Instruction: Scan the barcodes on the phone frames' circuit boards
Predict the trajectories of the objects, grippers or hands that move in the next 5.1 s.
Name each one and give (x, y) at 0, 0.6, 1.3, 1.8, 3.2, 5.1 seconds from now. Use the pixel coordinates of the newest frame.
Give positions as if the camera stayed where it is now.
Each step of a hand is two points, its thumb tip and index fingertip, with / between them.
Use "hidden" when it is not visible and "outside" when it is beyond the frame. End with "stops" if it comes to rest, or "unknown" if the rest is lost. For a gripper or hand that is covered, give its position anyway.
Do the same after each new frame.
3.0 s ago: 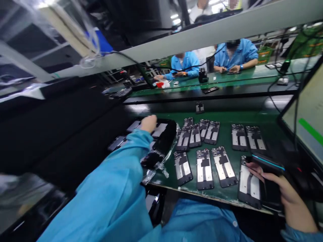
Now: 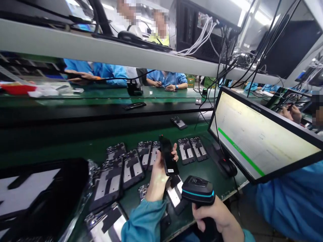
black handheld barcode scanner: (198, 190) (192, 196) (185, 188) (183, 188) (182, 189) (180, 204)
black phone frame with circuit board: (169, 156) (157, 165) (169, 170) (167, 166) (166, 164) hidden
left hand: (162, 150)/(171, 146) (159, 150)/(166, 155) (170, 156)/(170, 159) (168, 156)/(166, 161) (164, 161)/(163, 162) unknown
right hand: (192, 217)/(197, 217) (185, 221)/(187, 217) (177, 199)/(182, 197) (175, 199)/(180, 197) (176, 204)/(175, 197) (178, 219)/(173, 206)

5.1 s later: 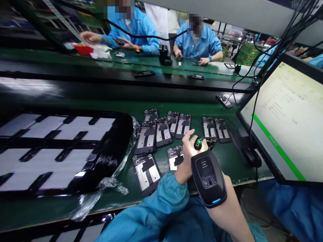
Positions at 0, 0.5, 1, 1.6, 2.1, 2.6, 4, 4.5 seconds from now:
black handheld barcode scanner: (208, 178) (225, 186) (235, 189) (234, 185) (227, 175) (243, 164) (227, 158) (230, 157)
black phone frame with circuit board: hidden (210, 144) (211, 143) (213, 142) (213, 143) (222, 156) (217, 102) (217, 102)
right hand: (205, 189)/(202, 177) (221, 196)/(219, 191) (230, 198)/(231, 195) (229, 195)/(229, 190) (220, 185)/(219, 176) (236, 171)/(235, 163) (226, 169)/(221, 159) (228, 167)/(225, 160)

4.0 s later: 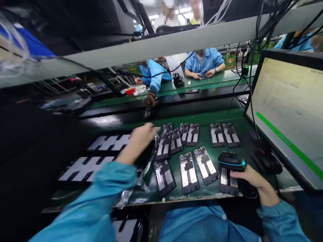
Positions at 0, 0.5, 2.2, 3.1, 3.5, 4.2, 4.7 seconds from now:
black handheld barcode scanner: (232, 162) (234, 161) (248, 167) (220, 166) (198, 163) (231, 164) (217, 176)
black phone frame with circuit board: (193, 134) (193, 134) (202, 133) (196, 145) (198, 147) (203, 152) (205, 149)
right hand: (230, 173)/(227, 164) (232, 171)/(230, 164) (238, 175)/(238, 166) (204, 174)/(210, 174) (196, 168)/(198, 155) (214, 172)/(222, 165) (212, 184)/(211, 177)

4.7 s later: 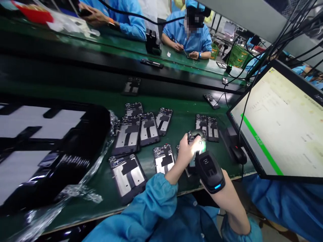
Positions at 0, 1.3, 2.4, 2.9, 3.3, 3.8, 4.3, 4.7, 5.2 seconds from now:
black handheld barcode scanner: (209, 172) (206, 172) (193, 181) (195, 178) (199, 177) (206, 178) (213, 178) (213, 177) (208, 169)
black phone frame with circuit board: (197, 145) (189, 142) (190, 141) (191, 141) (194, 144) (201, 147) (201, 144) (204, 143) (205, 143)
left hand: (199, 136)/(197, 137) (185, 137)/(184, 145) (189, 137)/(185, 137) (189, 139)/(184, 137) (191, 142)/(183, 139) (198, 144)/(193, 144) (197, 140)/(192, 136) (199, 139)/(194, 137) (201, 140)/(196, 136)
right hand: (204, 181)/(203, 174) (198, 185)/(197, 170) (188, 194)/(183, 167) (188, 190)/(188, 174) (191, 188)/(190, 175) (196, 190)/(197, 173) (203, 190)/(204, 176) (203, 191)/(204, 178) (198, 182)/(199, 170)

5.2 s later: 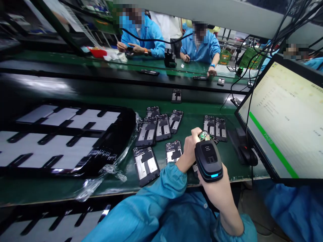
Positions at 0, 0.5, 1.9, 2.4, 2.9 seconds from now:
black handheld barcode scanner: (208, 161) (210, 164) (233, 157) (232, 154) (232, 151)
black phone frame with circuit board: (208, 138) (207, 137) (216, 166) (219, 100) (219, 100)
left hand: (205, 136)/(201, 133) (203, 134)/(197, 128) (225, 149)/(228, 146) unknown
right hand: (198, 171)/(201, 161) (198, 173)/(202, 171) (228, 166)/(226, 161) unknown

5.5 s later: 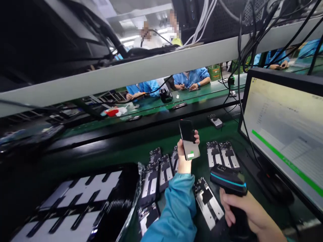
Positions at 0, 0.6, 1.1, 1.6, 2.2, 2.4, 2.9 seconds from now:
black handheld barcode scanner: (229, 181) (232, 219) (218, 213) (199, 203) (208, 212) (208, 214) (212, 221)
black phone frame with circuit board: (189, 139) (200, 163) (210, 167) stops
left hand: (181, 136)/(192, 131) (196, 160)/(204, 157) (206, 165)/(208, 163) (194, 167)/(198, 176) (194, 168)/(196, 178) (196, 169)/(197, 179) (194, 169)/(196, 176)
right hand: (221, 200)/(222, 207) outside (209, 225)/(212, 209) (193, 218)/(194, 205) (196, 226)/(199, 210) (198, 227)/(199, 208) (200, 232)/(202, 218)

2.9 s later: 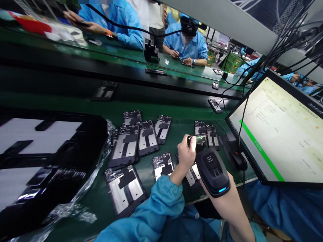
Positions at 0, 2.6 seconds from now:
black handheld barcode scanner: (212, 172) (232, 185)
black phone frame with circuit board: (198, 141) (210, 149)
left hand: (193, 137)/(192, 144) (205, 146)/(204, 147)
right hand: (202, 180)/(203, 171) (221, 196)/(225, 183)

